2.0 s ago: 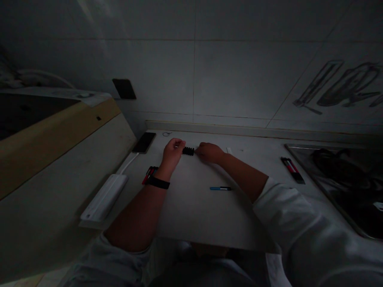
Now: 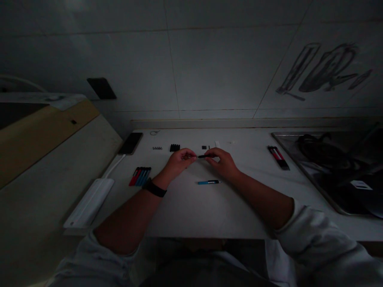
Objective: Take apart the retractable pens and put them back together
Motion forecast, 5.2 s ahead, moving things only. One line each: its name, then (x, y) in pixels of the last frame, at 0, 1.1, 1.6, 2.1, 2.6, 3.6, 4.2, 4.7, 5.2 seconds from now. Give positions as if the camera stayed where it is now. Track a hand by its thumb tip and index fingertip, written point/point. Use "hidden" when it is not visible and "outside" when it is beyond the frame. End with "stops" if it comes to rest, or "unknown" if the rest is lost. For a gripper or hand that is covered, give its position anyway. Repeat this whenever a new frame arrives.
right hand: (206, 158)/(205, 155) (205, 162)/(204, 155) (206, 160)/(205, 158) (206, 161)/(205, 157) (206, 162)/(205, 158) (216, 149)/(212, 143) (213, 154)/(209, 154) (213, 154)/(209, 153) (210, 155)/(208, 156)

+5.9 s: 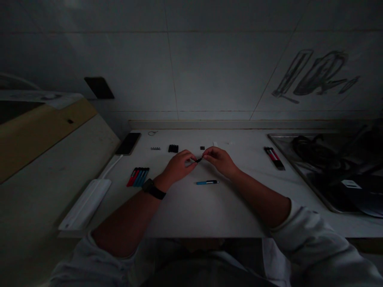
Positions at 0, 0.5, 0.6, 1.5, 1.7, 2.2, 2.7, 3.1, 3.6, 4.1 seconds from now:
white pen refill: hidden hidden hidden hidden hidden (219, 149) (220, 150) (220, 151) (224, 155) (216, 163)
right hand: (204, 156)/(204, 156) (202, 159)/(202, 159) (202, 159)/(202, 159) (201, 161)/(200, 161) (201, 161)/(200, 159) (225, 153)/(220, 150) (225, 154)/(221, 152) (227, 155)/(222, 154) (227, 157)/(222, 155) (221, 163)/(219, 164)

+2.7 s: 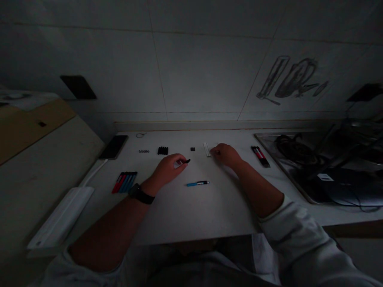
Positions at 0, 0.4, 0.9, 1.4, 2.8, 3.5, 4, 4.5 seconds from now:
blue pen barrel with clicker: (197, 183) (197, 183) (197, 183) (197, 183) (197, 183) (197, 183) (196, 183) (198, 157)
black pen grip section: (186, 162) (187, 161) (187, 162) (186, 162) (185, 162) (185, 162) (181, 158) (179, 156)
white pen refill: (210, 151) (210, 152) (214, 155) (207, 163) (195, 162) (193, 161) (188, 157) (186, 152)
left hand: (186, 164)/(186, 163) (186, 164)/(186, 163) (186, 165)/(186, 163) (185, 164)/(185, 163) (185, 164)/(185, 163) (185, 164)/(186, 162) (181, 161)/(182, 159) (179, 159)/(180, 156)
right hand: (215, 154)/(211, 152) (216, 155)/(212, 154) (216, 157)/(213, 155) (211, 163)/(209, 164) (194, 164)/(192, 158) (195, 162)/(194, 158) (196, 187)/(196, 182) (197, 161)/(198, 159)

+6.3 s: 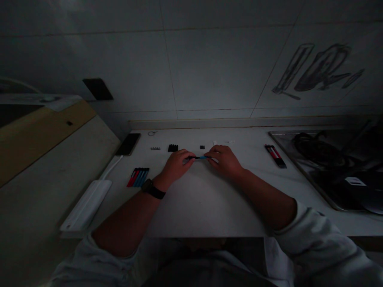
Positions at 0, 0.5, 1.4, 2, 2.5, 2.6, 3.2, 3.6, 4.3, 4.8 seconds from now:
blue pen barrel with clicker: (208, 158) (208, 159) (206, 158) (200, 145) (201, 146) (202, 146) (205, 152) stops
black pen grip section: (193, 158) (193, 158) (191, 157) (185, 149) (186, 151) (187, 151) (190, 155) stops
left hand: (194, 159)/(196, 158) (195, 160)/(197, 158) (194, 159)/(196, 157) (186, 151)/(188, 150) (188, 152)/(189, 150) (188, 152)/(189, 151) (191, 156)/(190, 151) stops
right hand: (207, 159)/(204, 156) (207, 159)/(204, 158) (205, 161)/(202, 153) (212, 150)/(212, 141) (212, 151)/(210, 142) (212, 151)/(211, 142) (211, 153)/(208, 151) stops

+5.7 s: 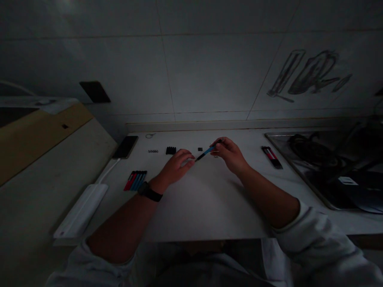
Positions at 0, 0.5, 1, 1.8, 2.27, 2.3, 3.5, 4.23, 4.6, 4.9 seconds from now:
blue pen barrel with clicker: (211, 149) (221, 145) (222, 146) (230, 142) (256, 138) (258, 137) (268, 154) (268, 156) stops
black pen grip section: (200, 157) (219, 159) (220, 159) (227, 156) (249, 149) (251, 148) hidden hidden hidden hidden
silver pen tip: (195, 161) (218, 165) (220, 166) (227, 163) (247, 155) (250, 153) hidden hidden hidden hidden
right hand: (216, 145)/(216, 143) (221, 141)/(222, 134) (221, 140)/(221, 135) (228, 136)/(228, 131) (252, 128)/(252, 125) (254, 128)/(254, 125) (262, 148)/(261, 146) (263, 151)/(261, 148) (263, 151)/(261, 148) (262, 147)/(260, 142)

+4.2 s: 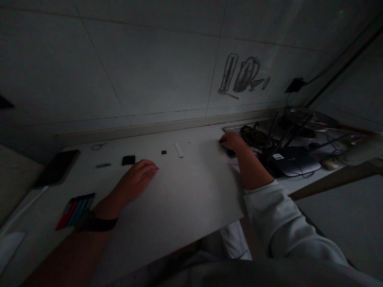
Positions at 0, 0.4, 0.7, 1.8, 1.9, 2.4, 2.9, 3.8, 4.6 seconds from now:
blue pen barrel with black clip: (86, 208) (86, 208) (86, 208) (86, 208) (86, 208) (86, 208) (92, 202) (158, 165) (152, 165)
left hand: (155, 171)/(159, 170) (155, 171)/(159, 171) (156, 171)/(160, 171) (154, 173)/(157, 168) (149, 168)/(152, 165) (73, 181)/(78, 177) (98, 202)/(91, 190) (158, 168)/(159, 163) (155, 166)/(154, 163)
right hand: (223, 144)/(221, 141) (223, 144)/(221, 141) (222, 140)/(220, 136) (167, 177)/(166, 177) (167, 177)/(166, 177) (167, 175)/(165, 176) (167, 175)/(165, 176) (166, 167)/(164, 164) (200, 139)/(198, 135)

